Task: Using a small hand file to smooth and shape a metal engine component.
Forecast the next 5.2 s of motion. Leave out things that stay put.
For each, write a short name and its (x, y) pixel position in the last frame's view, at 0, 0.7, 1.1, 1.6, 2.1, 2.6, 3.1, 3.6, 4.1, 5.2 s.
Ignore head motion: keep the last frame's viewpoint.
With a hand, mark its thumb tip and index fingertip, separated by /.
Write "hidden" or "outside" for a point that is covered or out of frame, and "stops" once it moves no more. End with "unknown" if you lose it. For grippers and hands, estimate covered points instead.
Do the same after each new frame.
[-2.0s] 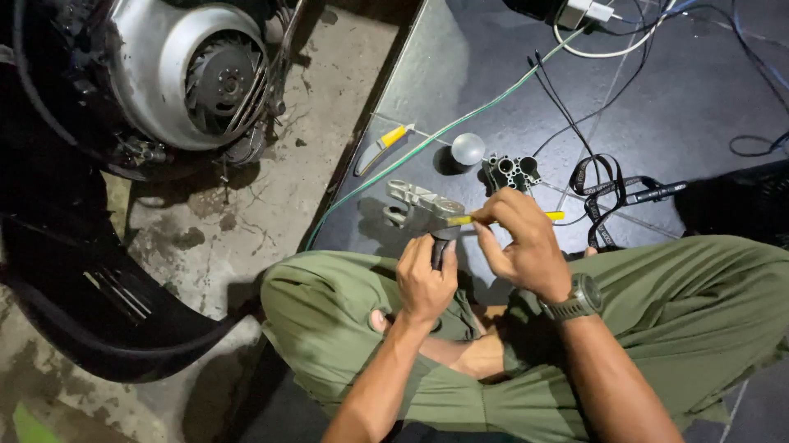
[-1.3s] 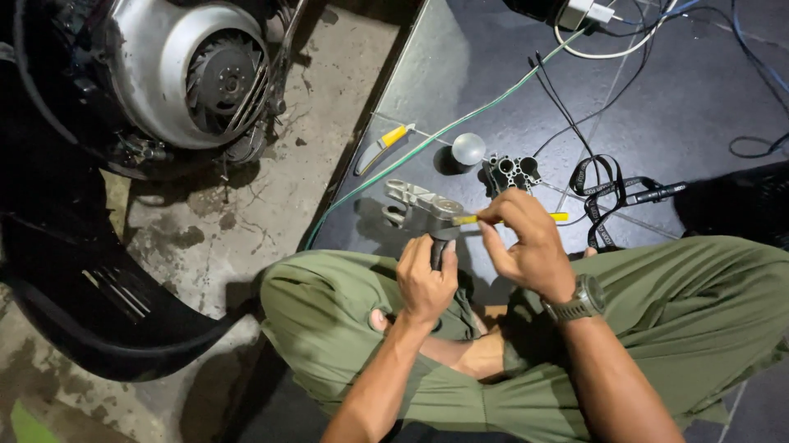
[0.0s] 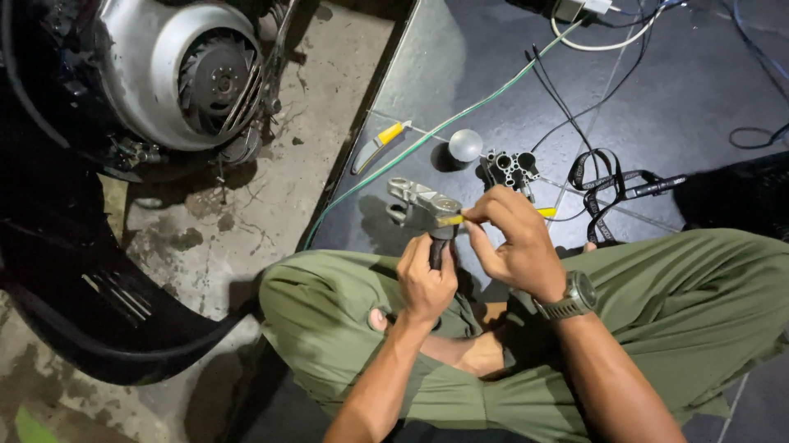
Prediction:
small yellow-handled brush-like tool: (496, 217) (509, 216) (513, 219) (519, 216) (505, 216) (490, 220) (489, 219) (502, 214) (513, 216) (502, 214)
right hand: (466, 218)/(466, 218) (476, 215)/(475, 217) (481, 217)/(480, 219) (487, 212)/(485, 215) (476, 214)/(475, 214) (456, 218)/(454, 221) (458, 218)/(457, 218) (472, 214)/(471, 216) stops

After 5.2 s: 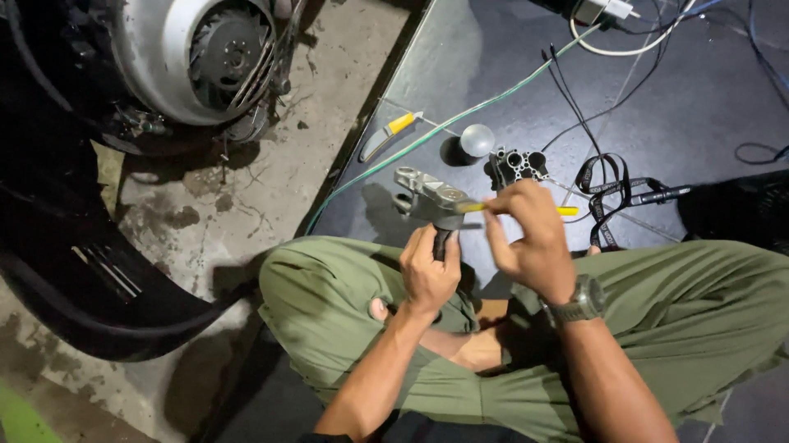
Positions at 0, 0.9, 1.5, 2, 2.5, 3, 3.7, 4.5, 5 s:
small yellow-handled brush-like tool: (515, 209) (500, 214) (531, 208) (531, 209) (500, 218) (515, 214) (517, 213) (505, 217) (515, 217)
right hand: (488, 208)/(487, 210) (473, 215)/(476, 216) (492, 204)/(497, 208) (495, 203)/(501, 208) (463, 219)/(470, 225) (480, 213)/(484, 216) (481, 213)/(485, 216) (466, 218)/(472, 224) (476, 216)/(483, 222)

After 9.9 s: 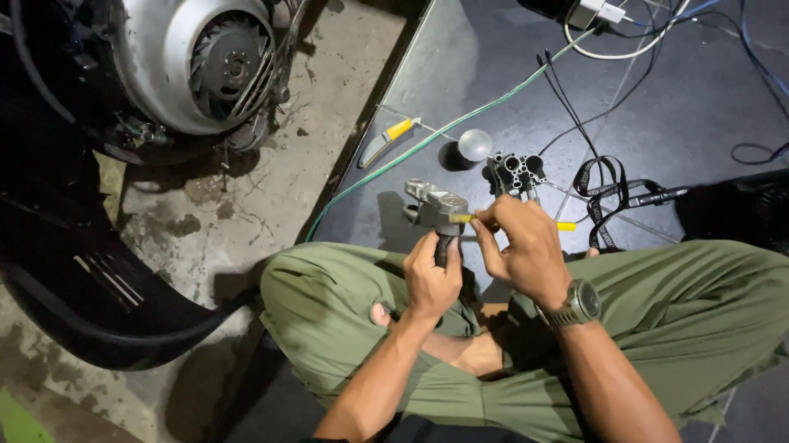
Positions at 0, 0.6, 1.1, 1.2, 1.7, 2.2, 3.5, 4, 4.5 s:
small yellow-handled brush-like tool: (512, 223) (513, 217) (510, 229) (513, 224) (514, 226) (512, 228) (523, 224) (525, 224) (535, 215)
right hand: (473, 216)/(479, 223) (473, 210)/(480, 222) (470, 225)/(483, 240) (471, 220)/(485, 236) (471, 223)/(483, 237) (470, 227)/(482, 239) (480, 221)/(493, 231) (480, 220)/(491, 230) (492, 213)/(506, 218)

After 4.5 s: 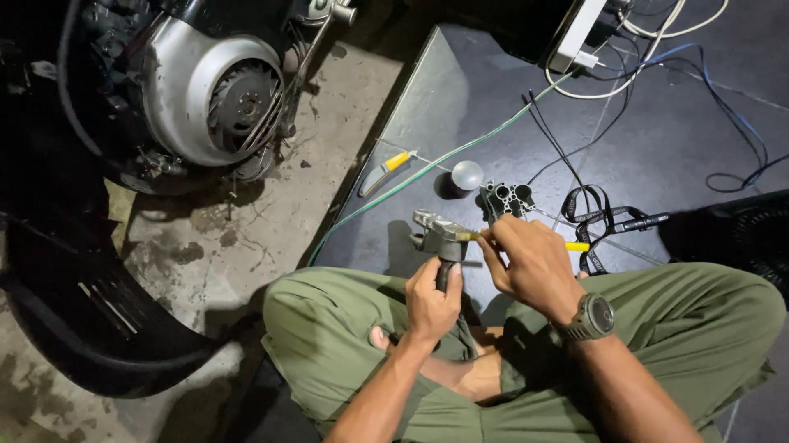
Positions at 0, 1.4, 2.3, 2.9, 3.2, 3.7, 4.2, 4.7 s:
small yellow-handled brush-like tool: (520, 241) (514, 254) (511, 255) (512, 254) (513, 256) (509, 256) (511, 250) (498, 242)
right hand: (481, 239)/(494, 244) (477, 251)/(490, 257) (476, 251)/(483, 256) (474, 251)/(489, 258) (478, 254)/(489, 262) (476, 255)/(487, 262) (480, 250)/(485, 252) (472, 246)/(474, 253)

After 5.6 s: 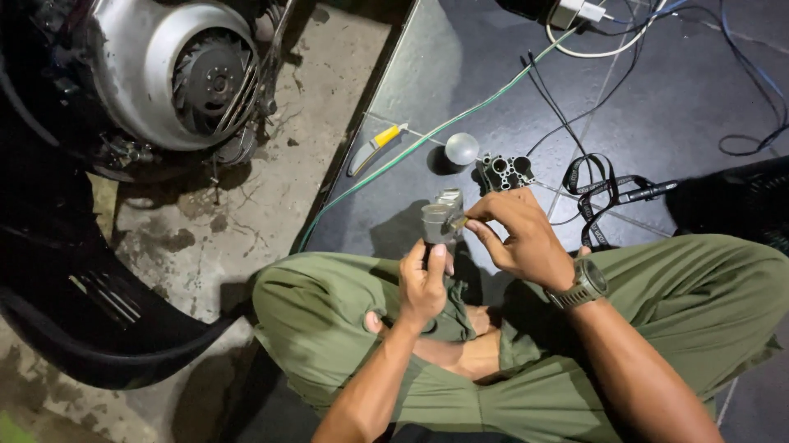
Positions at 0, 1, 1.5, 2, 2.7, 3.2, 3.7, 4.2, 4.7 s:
silver metal pivot arm with dark shaft: (439, 220) (440, 221) (437, 221) (431, 218) (433, 221) (431, 220) (430, 219) (423, 216) (405, 218)
small yellow-handled brush-like tool: (464, 220) (460, 221) (460, 224) (507, 202) (475, 212) (484, 218) (478, 219) (508, 194) (491, 219)
left hand: (438, 244)/(454, 263) (440, 245)/(456, 265) (439, 243)/(450, 264) (425, 242)/(452, 249) (430, 244)/(455, 250) (428, 244)/(455, 250) (428, 242)/(452, 249) (422, 243)/(438, 234) (372, 234)/(417, 271)
right hand: (469, 221)/(468, 223) (464, 221)/(463, 220) (466, 223)/(465, 222) (486, 207)/(482, 204) (468, 214)/(467, 216) (474, 216)/(472, 219) (472, 214)/(469, 217) (506, 193)/(504, 188) (477, 212)/(471, 205)

